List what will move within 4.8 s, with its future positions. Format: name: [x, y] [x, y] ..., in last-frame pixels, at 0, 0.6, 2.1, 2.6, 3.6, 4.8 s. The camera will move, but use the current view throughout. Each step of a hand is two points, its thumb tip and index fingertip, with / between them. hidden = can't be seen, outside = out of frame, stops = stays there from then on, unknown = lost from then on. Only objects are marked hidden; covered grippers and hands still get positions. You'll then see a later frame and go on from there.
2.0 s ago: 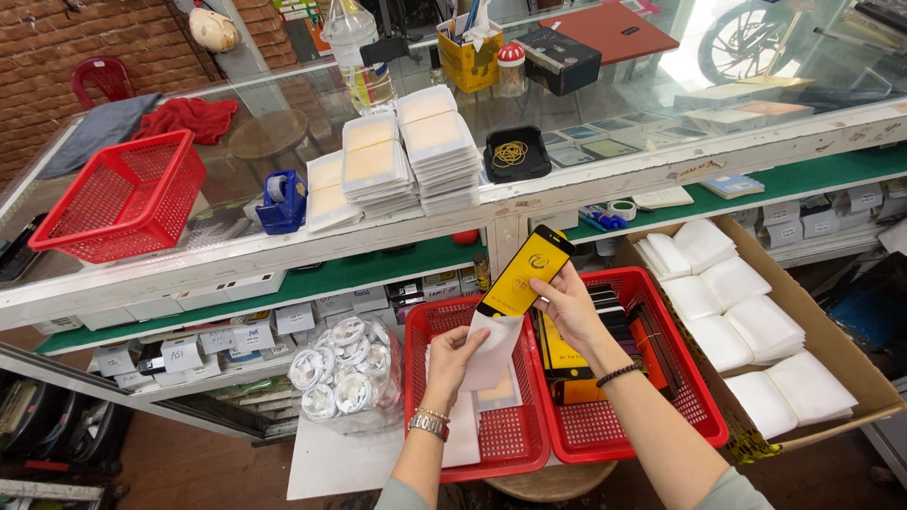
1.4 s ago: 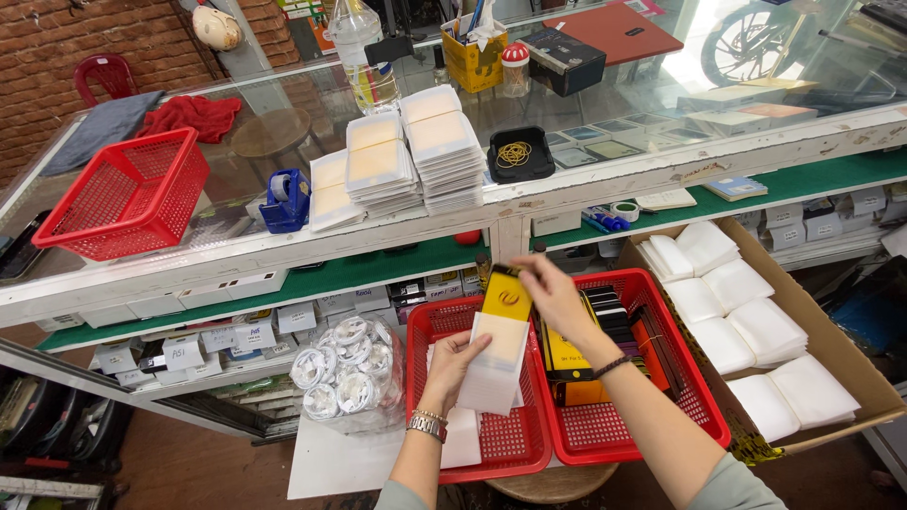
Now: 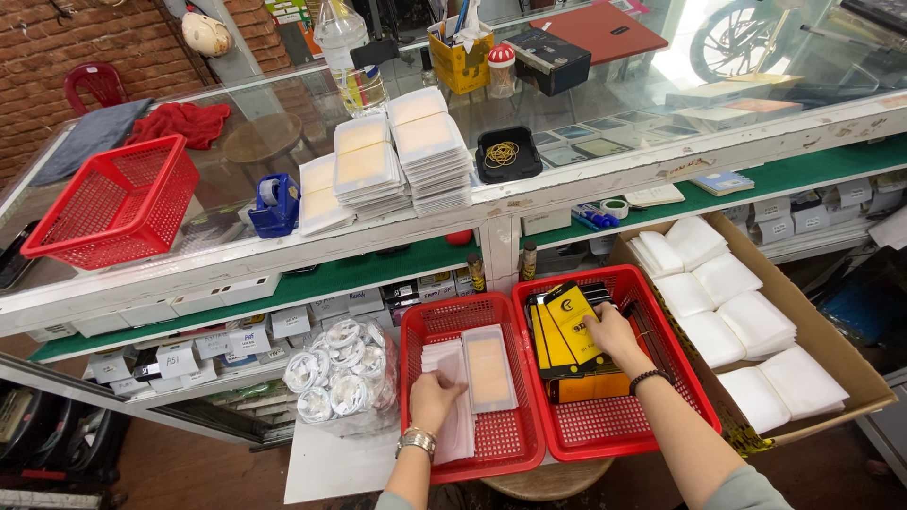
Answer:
yellow screen protector: [575, 323] [535, 257] [481, 355] [481, 364] hidden hidden
white translucent sleeve: [448, 397] [480, 346] [480, 355] [481, 364] hidden hidden
yellow screen protector: [556, 337] [556, 337] [562, 332] [578, 329] [525, 259] [493, 313]
white translucent sleeve: hidden hidden [464, 415] [465, 408] [477, 357] [480, 370]
left hand: [461, 384]/[448, 386] [474, 328]/[479, 328] [474, 342]/[452, 314] [461, 370]/[434, 356] [477, 328]/[478, 325] [474, 324]/[480, 324]
right hand: [582, 314]/[591, 313] [541, 270]/[542, 256] [559, 329]/[587, 300] [572, 331]/[598, 320] [526, 273]/[521, 256] [509, 267]/[503, 254]

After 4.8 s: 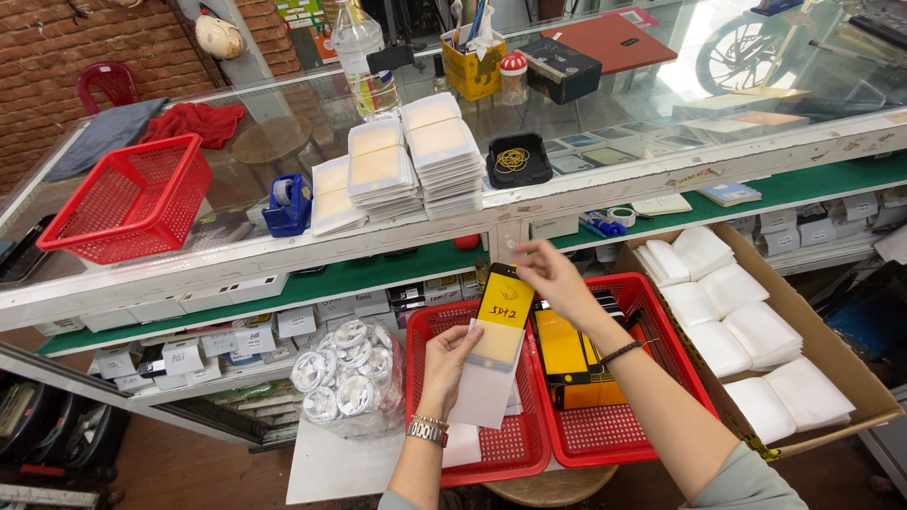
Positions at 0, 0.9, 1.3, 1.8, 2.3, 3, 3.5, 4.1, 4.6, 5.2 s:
yellow screen protector: [500, 317] [497, 380] [497, 380] [497, 380] [497, 380] hidden hidden hidden hidden hidden
yellow screen protector: [561, 343] [580, 333] [528, 313] [524, 267] [502, 309] [489, 365] [495, 378] [495, 378] [495, 378] hidden
white translucent sleeve: hidden [453, 404] [501, 375] [486, 348] [480, 368] [489, 365] [495, 378] [495, 378] [495, 378] hidden
yellow screen protector: hidden hidden hidden hidden [565, 345] [562, 338] [579, 334] [517, 316] [536, 262] [519, 286]
white translucent sleeve: hidden hidden hidden hidden hidden hidden [453, 403] [483, 347] [485, 348] [486, 376]
left hand: [479, 329]/[484, 329] [460, 396]/[442, 361] [476, 345]/[474, 339] [502, 341]/[489, 339] [488, 333]/[492, 332] [475, 310]/[477, 316] [463, 399]/[440, 366] [486, 336]/[484, 329] [503, 335]/[492, 332] [495, 332]/[496, 329]
right hand: [516, 272]/[510, 259] [576, 336]/[599, 321] [535, 320]/[534, 305] [528, 277]/[527, 254] [505, 314]/[504, 291] [549, 337]/[578, 308] [575, 339]/[599, 323] [525, 317]/[519, 300] [539, 273]/[539, 247] [520, 299]/[520, 276]

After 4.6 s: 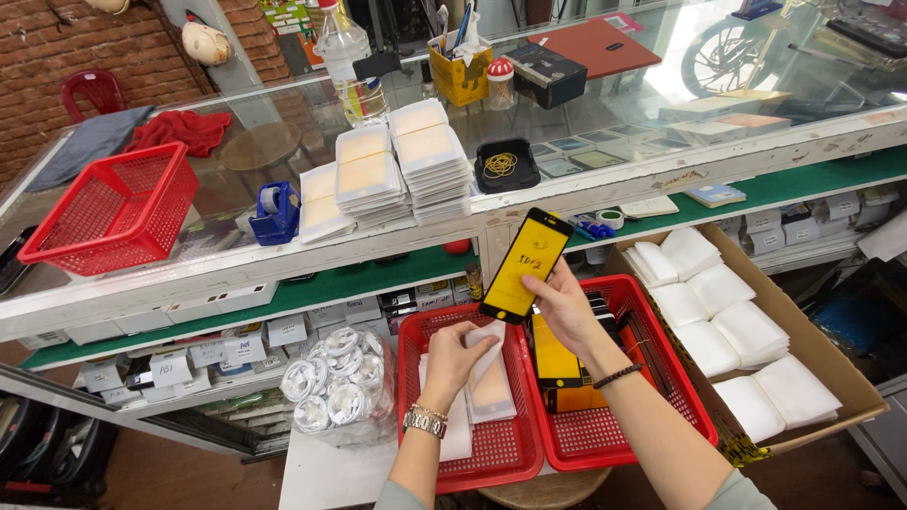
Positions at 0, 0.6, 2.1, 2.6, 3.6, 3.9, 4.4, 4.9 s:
yellow screen protector: [526, 266] [509, 291] [485, 405] [485, 405] [485, 405] [485, 405] hidden hidden
white translucent sleeve: [478, 353] [478, 382] [485, 404] [485, 404] [485, 404] [485, 404] hidden hidden
yellow screen protector: [556, 348] [556, 348] [570, 338] [507, 327] [516, 275] [518, 280] [492, 339] [489, 372]
white translucent sleeve: hidden hidden [446, 409] [474, 351] [491, 345] [492, 365] [487, 371] [489, 373]
left hand: [496, 339]/[485, 337] [488, 337]/[488, 333] [444, 390]/[439, 367] [465, 321]/[439, 301] [506, 337]/[501, 335] [495, 331]/[497, 334] [489, 324]/[494, 325] [481, 340]/[455, 324]
right hand: [530, 277]/[530, 251] [512, 303]/[511, 280] [569, 342]/[585, 331] [513, 327]/[513, 306] [520, 284]/[515, 266] [523, 290]/[521, 267] [506, 295]/[493, 286] [550, 360]/[583, 320]

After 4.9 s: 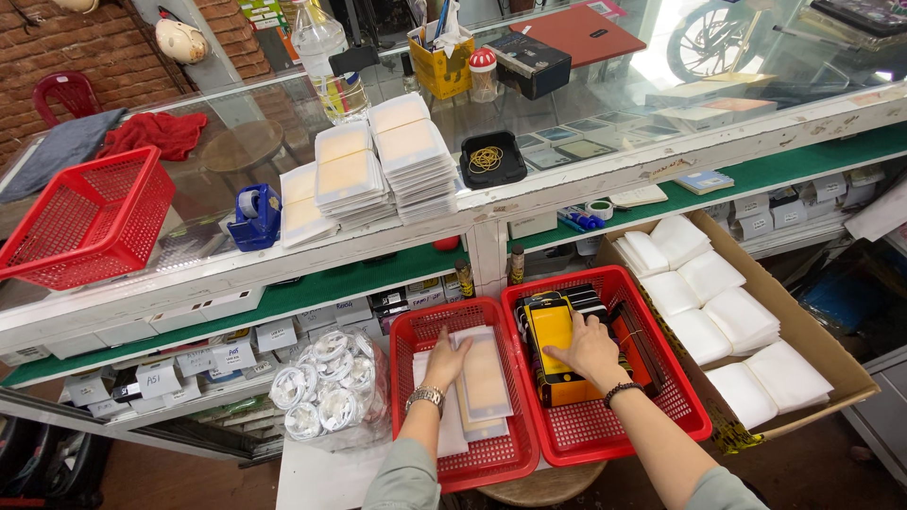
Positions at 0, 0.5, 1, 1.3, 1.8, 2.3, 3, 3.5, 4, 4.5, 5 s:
yellow screen protector: [553, 334] [559, 330] [511, 296] [515, 254] [497, 279] [490, 301] [479, 368] stops
white translucent sleeve: hidden [444, 407] [446, 355] [474, 354] [488, 357] [470, 367] [478, 368] stops
yellow screen protector: hidden hidden hidden hidden [553, 341] [553, 341] [549, 333] [562, 327] [537, 315] [500, 322] [487, 313]
white translucent sleeve: hidden hidden hidden hidden hidden hidden hidden [444, 407] [444, 407] [444, 388] [472, 361]
left hand: [474, 335]/[449, 320] [430, 370]/[431, 362] [451, 327]/[447, 324] [490, 332]/[477, 339] [496, 338]/[484, 347] [481, 331]/[485, 328] [465, 352]/[440, 330] [438, 376]/[431, 336] [444, 379]/[436, 354] [449, 352]/[437, 345] [454, 325]/[459, 326]
right hand: [545, 353]/[577, 311] [556, 333]/[564, 326] [520, 296]/[514, 281] [520, 265]/[517, 242] [504, 285]/[496, 267] [518, 264]/[512, 243] [544, 350]/[575, 308] [561, 335]/[579, 317] [541, 319]/[545, 314] [508, 324]/[511, 306] [497, 315]/[493, 299]

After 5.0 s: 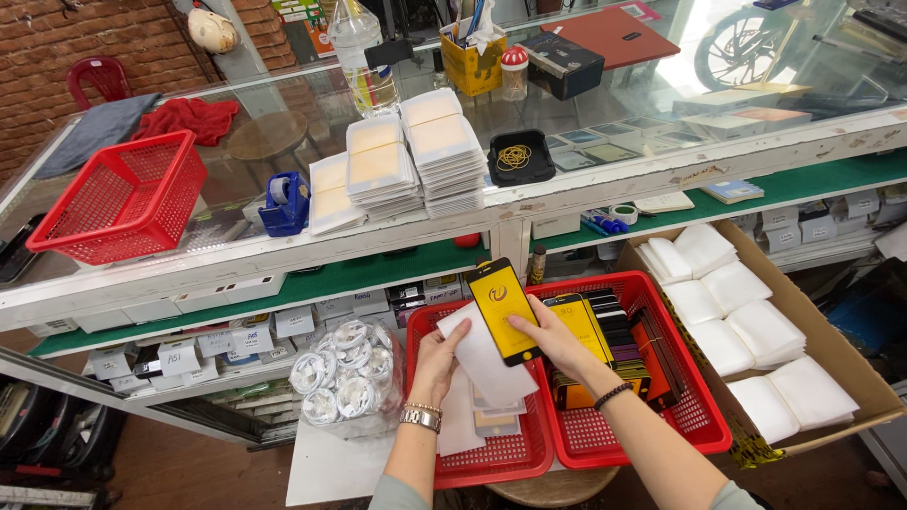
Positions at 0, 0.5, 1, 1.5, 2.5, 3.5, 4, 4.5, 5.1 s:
yellow screen protector: [505, 312] [524, 269] [521, 280] [493, 355] [498, 376] [498, 376] hidden hidden hidden
white translucent sleeve: [486, 358] [493, 345] [491, 363] [490, 376] [498, 376] [498, 376] hidden hidden hidden
yellow screen protector: [578, 329] [578, 329] [578, 329] [578, 329] [581, 330] [536, 260] [521, 285] [493, 358] [495, 376]
white translucent sleeve: hidden hidden hidden hidden [456, 404] [495, 353] [489, 362] [493, 358] [495, 376]
left hand: [469, 322]/[474, 323] [506, 337]/[504, 331] [496, 329]/[501, 328] [496, 329]/[500, 330] [446, 369]/[444, 366] [508, 334]/[507, 330] [499, 329]/[504, 332] [496, 317]/[498, 320] [449, 382]/[447, 363]
right hand: [513, 314]/[510, 298] [524, 284]/[525, 262] [519, 298]/[519, 272] [511, 311]/[500, 302] [581, 337]/[593, 325] [535, 273]/[532, 255] [520, 300]/[517, 280] [515, 313]/[506, 303] [563, 358]/[597, 314]

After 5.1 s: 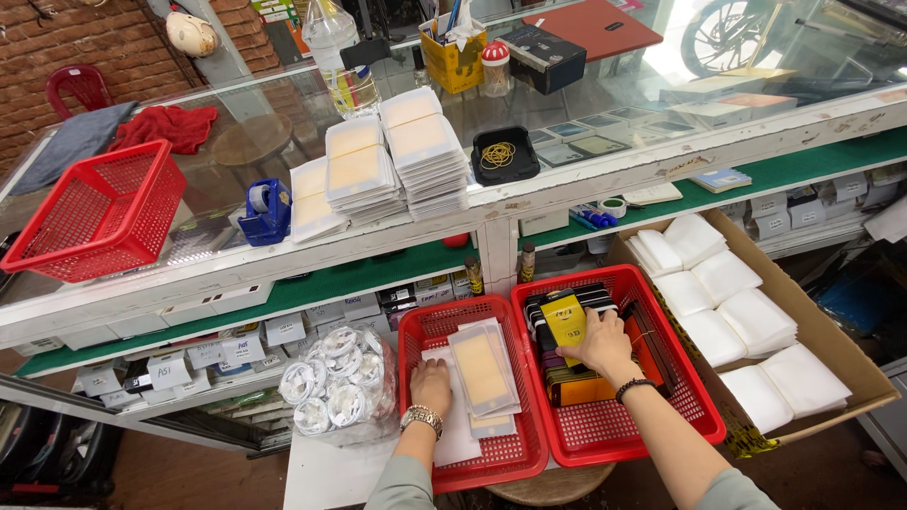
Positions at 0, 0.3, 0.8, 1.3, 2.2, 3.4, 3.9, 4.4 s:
yellow screen protector: [567, 327] [565, 328] [514, 258] [504, 280] [485, 362] [484, 368] [469, 348] [517, 318]
white translucent sleeve: [451, 408] [449, 404] [473, 357] [485, 353] [490, 359] [491, 370] [476, 348] [527, 315]
left hand: [445, 382]/[442, 364] [448, 373]/[444, 363] [486, 337]/[452, 292] [497, 332]/[457, 281] [465, 318]/[452, 314] [502, 366]/[487, 375] [479, 345]/[473, 339] [493, 362]/[491, 351]
right hand: [558, 353]/[591, 308] [569, 325]/[582, 318] [522, 270]/[520, 248] [513, 289]/[509, 262] [497, 332]/[488, 297] [500, 353]/[499, 328] [497, 332]/[501, 308] [533, 308]/[529, 306]

